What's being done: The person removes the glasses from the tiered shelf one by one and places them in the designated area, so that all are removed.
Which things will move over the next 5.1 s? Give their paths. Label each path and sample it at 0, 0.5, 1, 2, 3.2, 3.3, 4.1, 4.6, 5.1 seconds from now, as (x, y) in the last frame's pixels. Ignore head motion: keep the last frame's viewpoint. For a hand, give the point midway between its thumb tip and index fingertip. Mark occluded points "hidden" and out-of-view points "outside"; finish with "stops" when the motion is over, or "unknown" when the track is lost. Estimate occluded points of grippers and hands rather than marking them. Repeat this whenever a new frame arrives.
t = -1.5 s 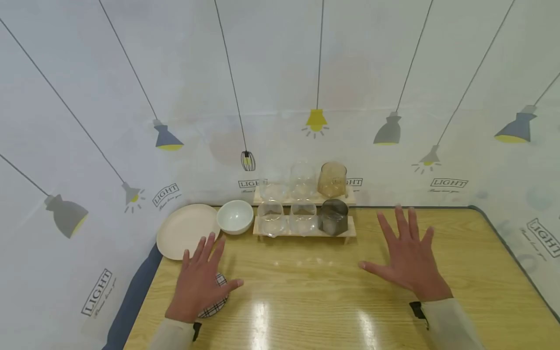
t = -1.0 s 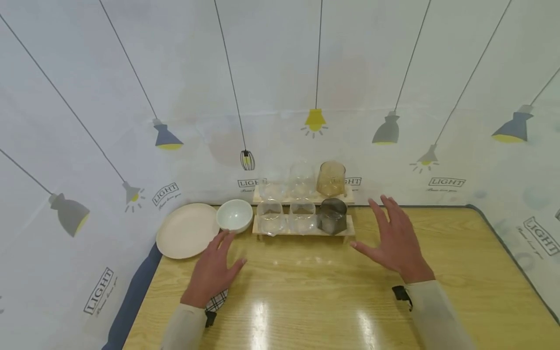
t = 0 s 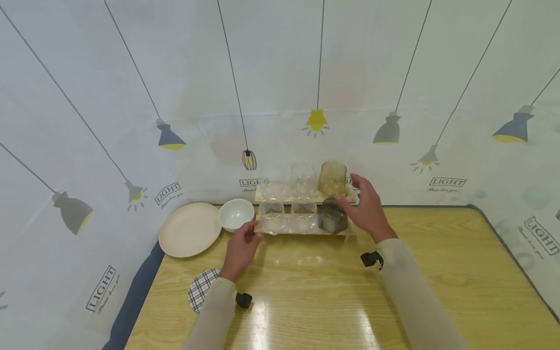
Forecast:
amber faceted glass: (333, 179) (332, 178) (334, 178) (338, 187) (303, 271) (303, 273) stops
right hand: (342, 185) (334, 177) (335, 177) (340, 187) (306, 266) (305, 269) (308, 264) (313, 238) (309, 194)

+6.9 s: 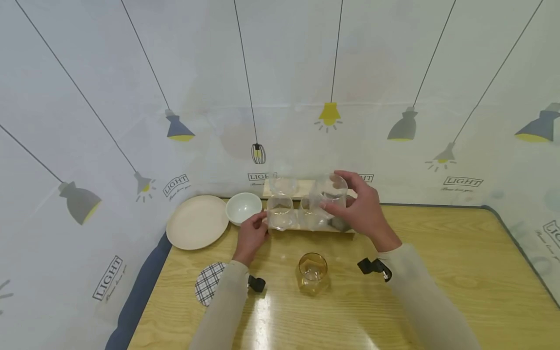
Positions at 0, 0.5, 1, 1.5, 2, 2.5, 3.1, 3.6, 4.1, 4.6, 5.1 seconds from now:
clear faceted glass: (328, 195) (347, 233) (355, 261) (352, 271) stops
right hand: (327, 187) (343, 224) (348, 252) (346, 263) (346, 261) (349, 240) (332, 207) (311, 182) (288, 164) (279, 169) (283, 163)

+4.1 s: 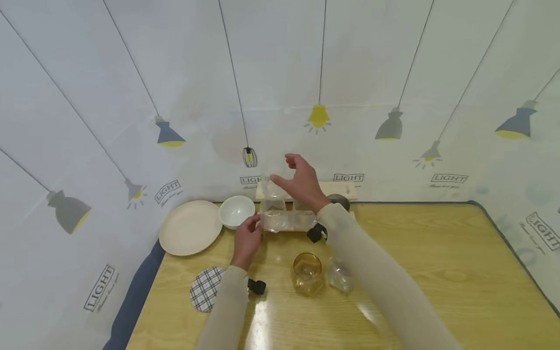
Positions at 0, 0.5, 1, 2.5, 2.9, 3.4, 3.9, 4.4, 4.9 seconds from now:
clear faceted glass: (276, 180) (274, 178) (276, 171) (353, 225) (377, 243) (385, 258) (383, 262) (382, 261) (372, 255)
right hand: (280, 166) (271, 172) (275, 165) (347, 217) (369, 236) (377, 248) (376, 253) (377, 251) (369, 227)

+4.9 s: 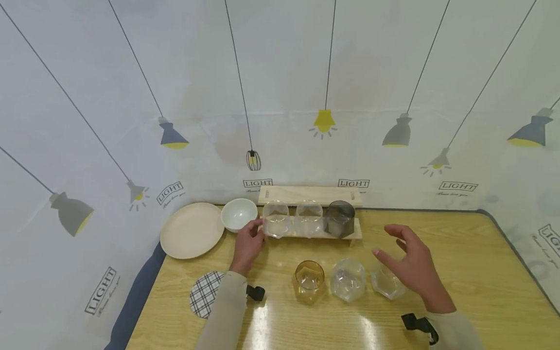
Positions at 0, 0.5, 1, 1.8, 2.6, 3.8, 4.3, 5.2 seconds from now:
smoky grey faceted glass: (339, 219) (339, 219) (339, 218) (348, 223) (341, 254) (315, 321) stops
right hand: (375, 235) (350, 214) (338, 212) (348, 214) (337, 245) (311, 310) (309, 315) (313, 285)

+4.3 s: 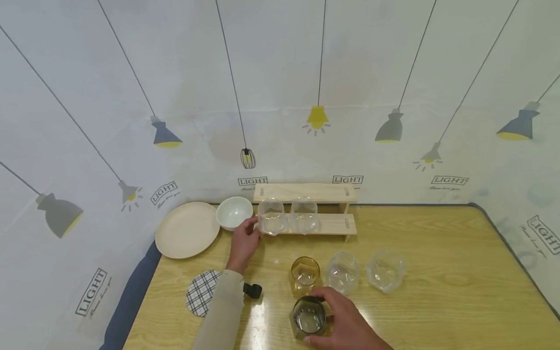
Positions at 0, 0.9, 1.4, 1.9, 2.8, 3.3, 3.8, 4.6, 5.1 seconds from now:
gold-rimmed clear glass: (304, 216) (304, 216) (304, 216) (304, 216) (304, 213) (311, 219) (331, 243) (357, 298) (355, 314)
right hand: (306, 310) (308, 281) (304, 232) (305, 202) (300, 206) (307, 213) (326, 234) (350, 285) (347, 300)

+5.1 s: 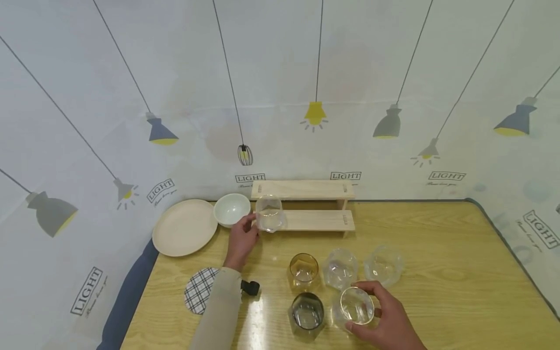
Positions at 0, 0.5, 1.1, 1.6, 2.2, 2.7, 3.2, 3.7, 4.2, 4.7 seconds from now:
gold-rimmed clear glass: (270, 214) (270, 214) (270, 214) (270, 214) (270, 214) (270, 214) (269, 214) (273, 213) (286, 216) (317, 229)
right hand: (346, 297) (344, 299) (349, 281) (338, 246) (307, 209) (279, 195) (267, 200) (269, 206) (282, 207) (316, 218)

